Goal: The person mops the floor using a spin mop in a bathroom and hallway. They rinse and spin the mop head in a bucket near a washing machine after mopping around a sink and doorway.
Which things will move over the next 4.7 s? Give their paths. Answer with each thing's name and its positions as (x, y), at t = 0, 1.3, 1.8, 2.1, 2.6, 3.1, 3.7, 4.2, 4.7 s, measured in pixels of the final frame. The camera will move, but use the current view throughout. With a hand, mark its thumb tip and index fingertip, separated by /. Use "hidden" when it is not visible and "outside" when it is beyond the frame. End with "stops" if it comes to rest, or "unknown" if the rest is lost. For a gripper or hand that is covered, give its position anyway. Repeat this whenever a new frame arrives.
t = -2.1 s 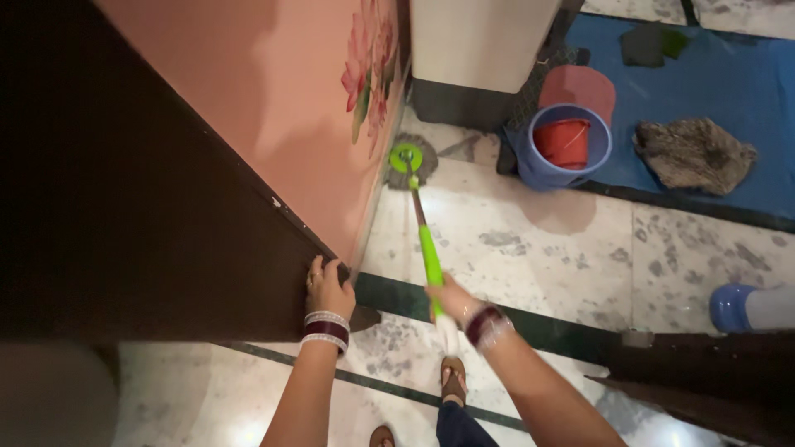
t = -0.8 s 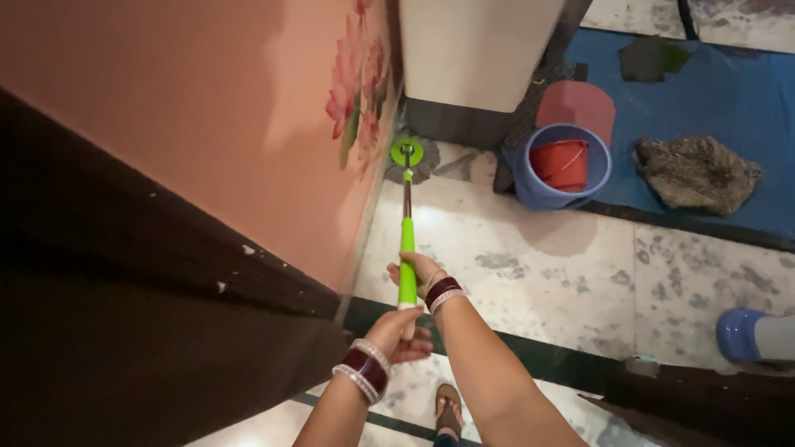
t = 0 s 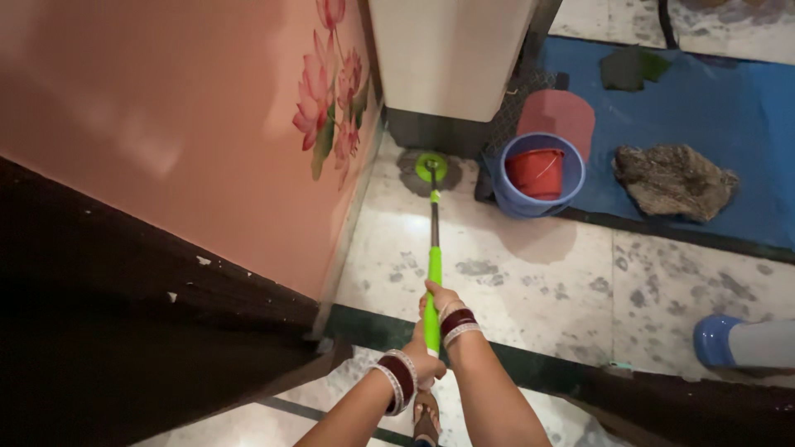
green spin mop: (435, 248) (401, 405) (403, 298) (371, 355) (333, 411) (380, 255) (373, 334) outside outside
dark brown curtain: (124, 354) (133, 239) outside outside (31, 278) (74, 250) (92, 280) (187, 350) (187, 350)
left hand: (441, 370)/(424, 318) (342, 365)/(345, 326) (169, 376)/(112, 340) (194, 390)/(141, 346) (229, 386)/(185, 341) (259, 396)/(237, 341) (264, 439)/(243, 386) outside outside
right hand: (426, 278)/(425, 295) outside (392, 361)/(403, 349) (368, 442)/(388, 416) outside (377, 307)/(383, 307) (383, 418)/(394, 381) outside outside

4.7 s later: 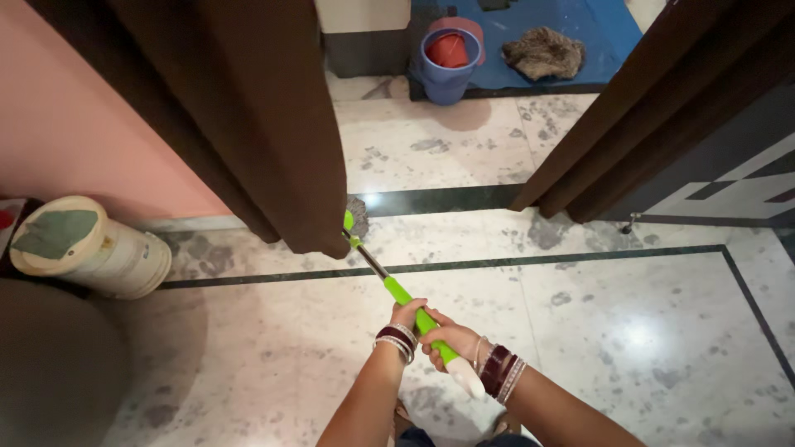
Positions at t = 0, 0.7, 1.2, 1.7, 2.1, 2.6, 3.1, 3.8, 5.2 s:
green spin mop: (389, 281) (516, 274) (473, 252) (390, 269) (451, 273) (586, 301) (521, 338) outside (536, 398)
left hand: (422, 298)/(420, 302) (544, 314)/(526, 306) (483, 285)/(467, 280) (421, 299)/(398, 299) (488, 307)/(455, 300) (616, 346)/(590, 325) (538, 367)/(517, 355) outside (573, 434)/(566, 431)
right hand: (424, 340)/(422, 310) (546, 342)/(542, 323) (461, 327)/(460, 325) (432, 331)/(431, 336) (505, 333)/(498, 341) (630, 376)/(619, 383) (536, 411)/(532, 435) outside outside

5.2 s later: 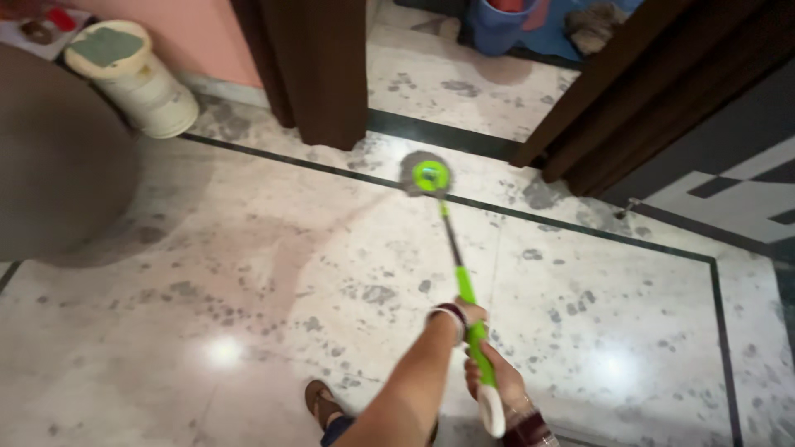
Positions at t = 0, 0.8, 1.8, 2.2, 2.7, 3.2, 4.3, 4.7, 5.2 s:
green spin mop: (461, 269) (534, 313) (276, 277) (395, 235) (522, 318) (437, 302) (242, 161) (236, 89) (222, 96)
left hand: (484, 314)/(480, 314) (538, 350)/(526, 340) (323, 294)/(311, 296) (421, 276)/(408, 270) (509, 369)/(499, 342) (421, 346)/(407, 314) (279, 191)/(269, 204) (247, 177)/(243, 179) (216, 163)/(215, 165)
right hand: (484, 344)/(470, 353) (511, 362)/(488, 372) (330, 312)/(332, 332) (426, 299)/(415, 315) (497, 394)/(478, 383) (397, 360)/(370, 360) (269, 198)/(272, 206) (282, 111)/(286, 122) (249, 125)/(253, 130)

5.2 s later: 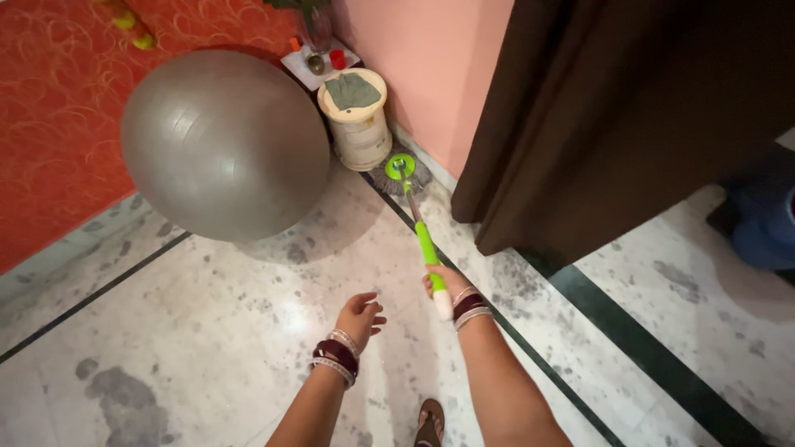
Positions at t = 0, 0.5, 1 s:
green spin mop: (420, 225) (447, 303) outside
left hand: (375, 305)/(373, 297) (338, 363)/(344, 350) (370, 439)/(378, 423)
right hand: (427, 267)/(427, 269) (459, 344)/(454, 346) outside

